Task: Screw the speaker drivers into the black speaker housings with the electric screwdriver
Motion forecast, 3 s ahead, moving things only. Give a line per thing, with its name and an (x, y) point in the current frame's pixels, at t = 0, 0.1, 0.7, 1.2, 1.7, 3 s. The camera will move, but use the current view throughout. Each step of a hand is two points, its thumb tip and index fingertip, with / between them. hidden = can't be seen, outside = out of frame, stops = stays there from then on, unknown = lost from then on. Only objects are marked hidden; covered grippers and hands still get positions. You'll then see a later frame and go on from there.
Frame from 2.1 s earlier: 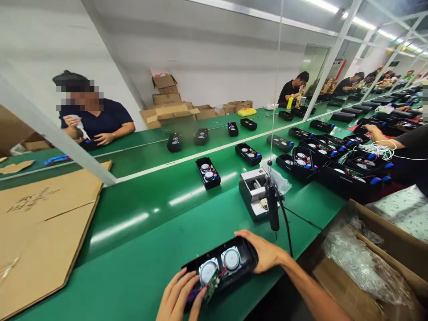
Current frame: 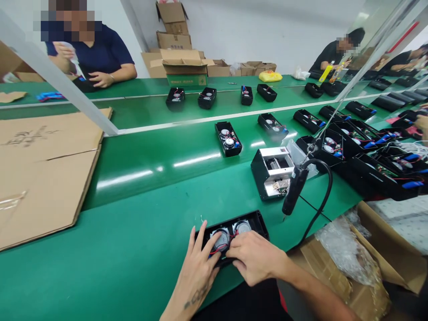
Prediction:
black electric screwdriver: (294, 189) (294, 189) (294, 189) (294, 189) (294, 189) (296, 174)
black speaker housing with two drivers: (231, 238) (232, 238) (230, 223) (230, 223) (230, 226) (234, 221)
left hand: (220, 261)/(222, 252) (222, 261)/(224, 251) (222, 239)/(210, 236) (223, 240)/(209, 236) (221, 246)/(216, 241) (227, 235)/(224, 238)
right hand: (235, 263)/(231, 262) (235, 263)/(232, 263) (226, 239)/(220, 227) (224, 237)/(219, 229) (228, 240)/(219, 230) (279, 181)/(284, 176)

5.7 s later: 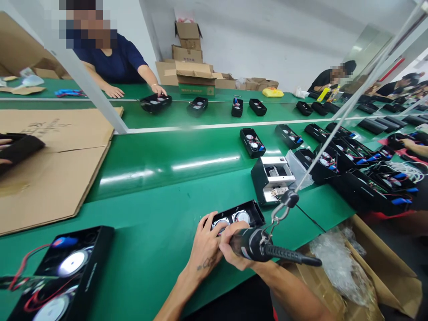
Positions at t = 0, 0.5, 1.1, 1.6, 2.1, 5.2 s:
black electric screwdriver: (247, 243) (302, 215) (311, 215) (305, 203) (296, 176) (289, 194)
black speaker housing with two drivers: (232, 224) (232, 225) (232, 223) (229, 223) (228, 225) (215, 147)
left hand: (225, 237)/(232, 231) (225, 239)/(225, 239) (224, 238)/(222, 240) (249, 230)/(243, 224) (248, 227)/(239, 227) (188, 156)/(188, 149)
right hand: (219, 247)/(225, 241) (270, 215)/(274, 204) (285, 205)/(295, 198) (295, 197)/(298, 196) (282, 178)/(288, 177) unknown

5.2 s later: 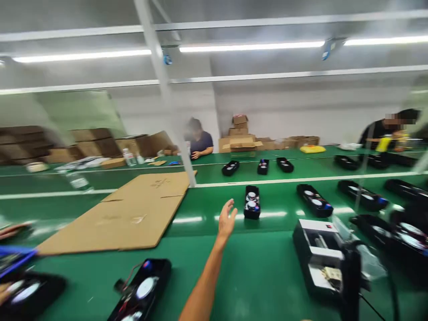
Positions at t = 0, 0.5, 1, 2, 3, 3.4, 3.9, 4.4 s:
black speaker housing with two drivers: (139, 292) outside (211, 306) (264, 312) (262, 303) (264, 306) stops
left hand: (234, 209)/(234, 203) outside (245, 317)/(248, 302) outside (239, 317)/(241, 311) outside outside outside

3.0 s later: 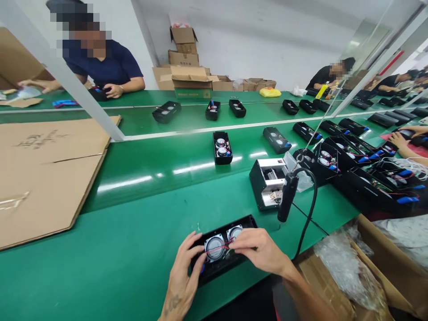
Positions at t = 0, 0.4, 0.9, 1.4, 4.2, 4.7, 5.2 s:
black electric screwdriver: (288, 197) (288, 197) (288, 197) (288, 197) hidden (324, 195) (287, 184)
black speaker housing with two drivers: (224, 247) (225, 243) (225, 243) (228, 239) (231, 238) (233, 234) (232, 238)
left hand: (202, 256)/(203, 250) (213, 265)/(214, 260) (210, 265)/(222, 254) (214, 261)/(220, 254) (222, 263)/(224, 255) (222, 252)/(220, 251) (224, 255)/(221, 253)
right hand: (233, 249)/(226, 251) (228, 260)/(224, 266) (226, 269)/(222, 269) (226, 259)/(220, 255) unknown

